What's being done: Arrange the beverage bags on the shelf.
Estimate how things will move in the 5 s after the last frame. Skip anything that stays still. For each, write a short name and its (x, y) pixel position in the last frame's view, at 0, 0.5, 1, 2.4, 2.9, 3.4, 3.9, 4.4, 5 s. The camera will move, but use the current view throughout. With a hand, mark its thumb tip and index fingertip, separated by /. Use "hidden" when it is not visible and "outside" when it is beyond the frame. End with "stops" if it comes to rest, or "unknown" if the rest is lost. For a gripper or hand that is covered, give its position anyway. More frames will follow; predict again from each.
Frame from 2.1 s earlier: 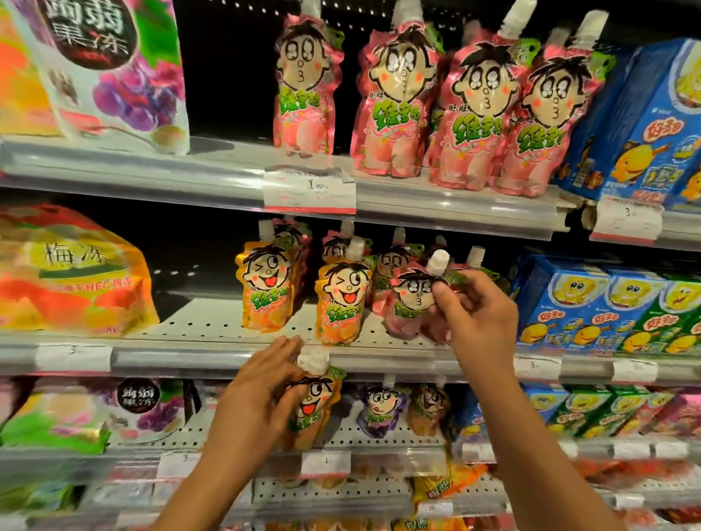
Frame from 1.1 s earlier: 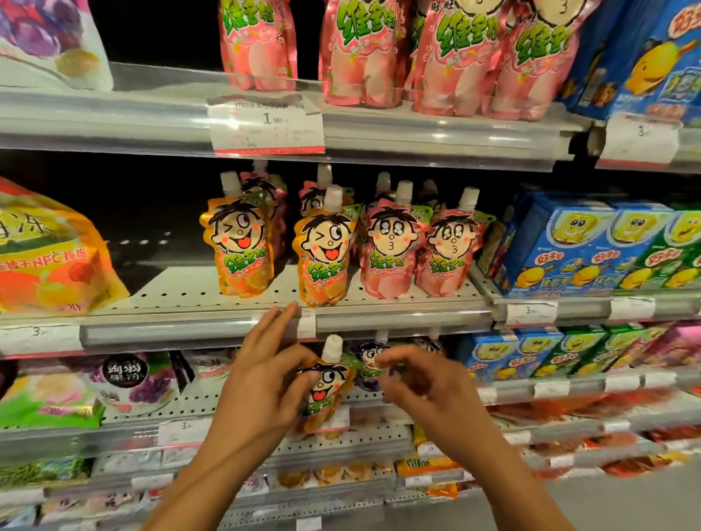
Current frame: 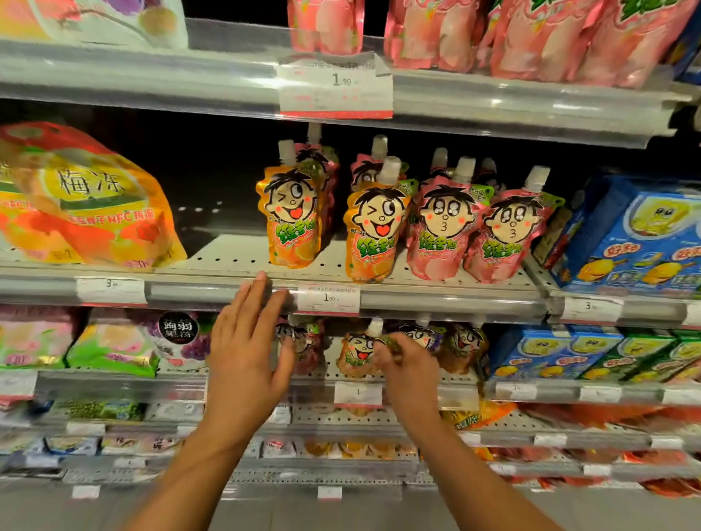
orange drink pouch: (360, 351) (346, 329) (352, 328) (352, 328) hidden hidden hidden hidden hidden
orange drink pouch: (462, 346) (462, 346) (462, 346) (366, 363) (359, 343) stops
purple drink pouch: (419, 337) (419, 337) (419, 337) (419, 337) (419, 337) (412, 345) (405, 346) stops
right hand: (377, 343)/(378, 354) (376, 295)/(359, 294) (385, 361)/(379, 345) (387, 359)/(383, 349) (376, 344)/(374, 327) (412, 353)/(430, 347) (409, 353)/(413, 342) (441, 302)/(440, 295) (389, 220)/(408, 172)

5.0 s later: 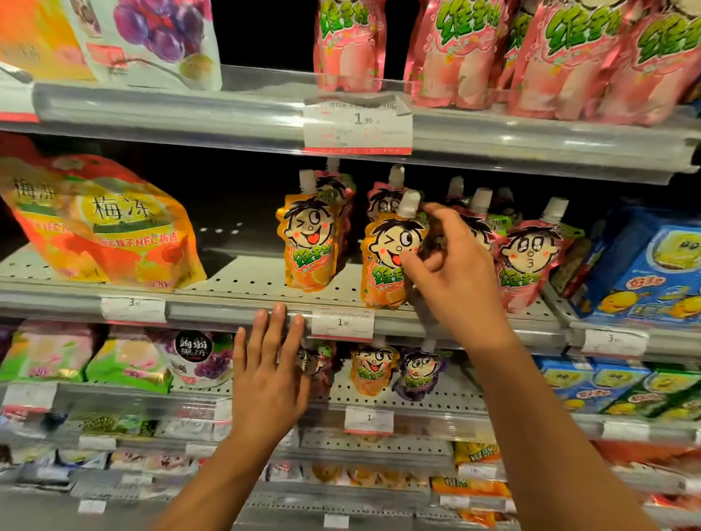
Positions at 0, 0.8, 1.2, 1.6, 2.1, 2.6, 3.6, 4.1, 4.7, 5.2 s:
orange drink pouch: (390, 257) (439, 337) (450, 408) (478, 407) (484, 405) (486, 401) (481, 375) stops
pink drink pouch: (317, 368) (317, 368) (317, 368) (314, 373) (362, 341) (400, 239) (388, 248) stops
pink drink pouch: hidden hidden hidden hidden hidden (323, 354) (323, 354) (323, 354) (307, 353) (324, 406)
left hand: (302, 370)/(295, 315) (293, 376)/(293, 327) (298, 373)/(276, 342) (304, 370)/(301, 364) (341, 328)/(339, 325) (383, 214)/(380, 214) (360, 253)/(363, 224) (256, 344)/(259, 312) (254, 364)/(260, 317) (255, 360)/(261, 316)
right hand: (406, 248)/(425, 202) (477, 335)/(489, 319) (479, 404)/(494, 392) (514, 403)/(531, 390) (516, 397)/(532, 393) (508, 397)/(533, 411) (493, 380)/(510, 374) (368, 398)/(366, 368) (318, 341)/(325, 350) (344, 390)/(339, 395)

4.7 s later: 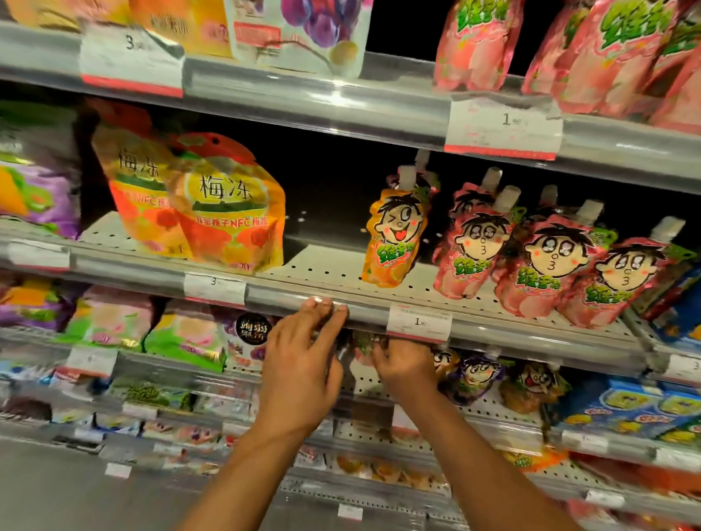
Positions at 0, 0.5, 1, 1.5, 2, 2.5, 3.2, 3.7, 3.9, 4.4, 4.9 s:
pink drink pouch: (365, 347) (383, 402) (458, 401) (475, 394) (459, 395) (473, 381) (411, 253) (408, 243) stops
orange drink pouch: (393, 235) (393, 235) (393, 235) (393, 235) (395, 233) (387, 248) (332, 326) (336, 332) (339, 351) (351, 363) (368, 343)
left hand: (332, 354)/(338, 308) (331, 351)/(337, 307) (338, 360)/(340, 309) (359, 289)/(351, 245) (407, 251)/(372, 214) (385, 267)/(369, 235) (326, 351)/(320, 308) (324, 359)/(318, 308) (330, 375)/(324, 334) (349, 378)/(340, 350) (362, 345)/(357, 345)
right hand: (380, 337)/(385, 346) (408, 389)/(403, 393) (490, 396)/(492, 393) (517, 377)/(519, 401) (499, 380)/(488, 390) (510, 375)/(503, 376) (451, 225)/(444, 228) (456, 257)/(464, 226) (458, 341)/(452, 335) (408, 418)/(413, 389) (490, 432)/(493, 409)

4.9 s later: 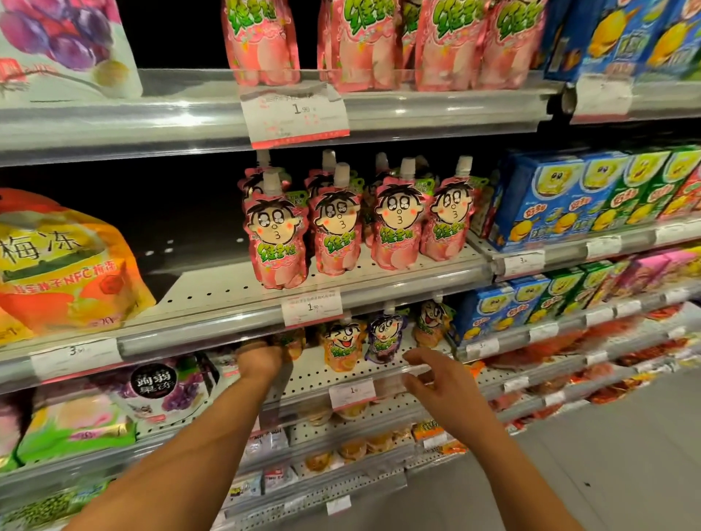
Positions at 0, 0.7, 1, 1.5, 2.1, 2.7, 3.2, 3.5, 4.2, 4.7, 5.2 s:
orange drink pouch: (432, 322) (433, 322) (431, 325) (418, 390) (282, 364) (283, 359) (289, 356) (295, 357) (301, 350) stops
left hand: (283, 349)/(278, 351) (287, 400)/(294, 383) (235, 369)/(224, 331) (221, 380)/(213, 331) (221, 386)/(212, 332) (257, 400)/(245, 366) (299, 366)/(274, 354) (306, 366)/(286, 356) (265, 353)/(260, 336) (288, 256)/(233, 220) (291, 252)/(258, 229)
right hand: (403, 374)/(401, 355) (445, 326)/(453, 307) (448, 326)/(448, 320) (435, 378)/(435, 385) (301, 346)/(301, 353) (353, 340)/(352, 325) (344, 329)/(349, 324) (340, 331)/(341, 311) (419, 303)/(418, 289) (436, 223)/(483, 194) (425, 227)/(459, 200)

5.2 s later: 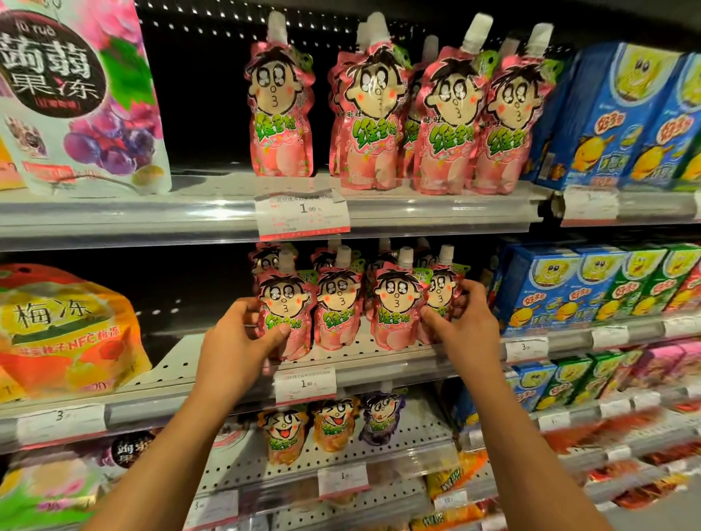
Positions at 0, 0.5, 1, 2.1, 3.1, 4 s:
pink drink pouch: (396, 304) (393, 306) (385, 308) stops
pink drink pouch: (440, 300) (425, 302) stops
left hand: (289, 325)/(260, 299) (342, 287)/(316, 252) (326, 272)/(321, 282) (370, 126)/(342, 79) (398, 161)/(350, 160) (235, 266)/(202, 213)
right hand: (423, 308)/(457, 282) (399, 276)/(418, 249) (389, 265)/(402, 262) (464, 141)/(480, 162) (439, 147)/(485, 177) (335, 269)/(334, 203)

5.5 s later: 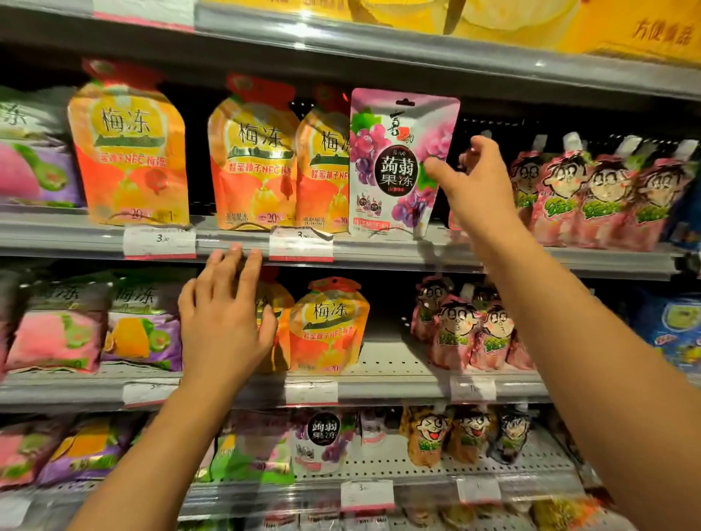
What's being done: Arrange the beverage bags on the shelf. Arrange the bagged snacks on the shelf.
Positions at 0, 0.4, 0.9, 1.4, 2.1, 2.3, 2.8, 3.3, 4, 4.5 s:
white grape jelly bag: (399, 164) (411, 164) (493, 259) (429, 453) (384, 434) (384, 436) (383, 432) (383, 432) (322, 435) (322, 435)
left hand: (265, 307)/(248, 254) (265, 310)/(251, 255) (278, 320)/(256, 271) (321, 443)/(308, 392) (316, 456)/(305, 392) (317, 457)/(305, 392) (316, 458)/(305, 393) (315, 459)/(305, 393) (300, 456)/(297, 398) (141, 456)/(129, 405)
right hand: (426, 160)/(468, 137) (437, 175)/(432, 160) (501, 251)/(506, 240) (447, 448)/(447, 434) (402, 436)/(401, 423) (408, 456)/(427, 441) (377, 452)/(385, 473) (386, 463)/(388, 470) (357, 447)/(357, 392) (329, 449)/(349, 396)

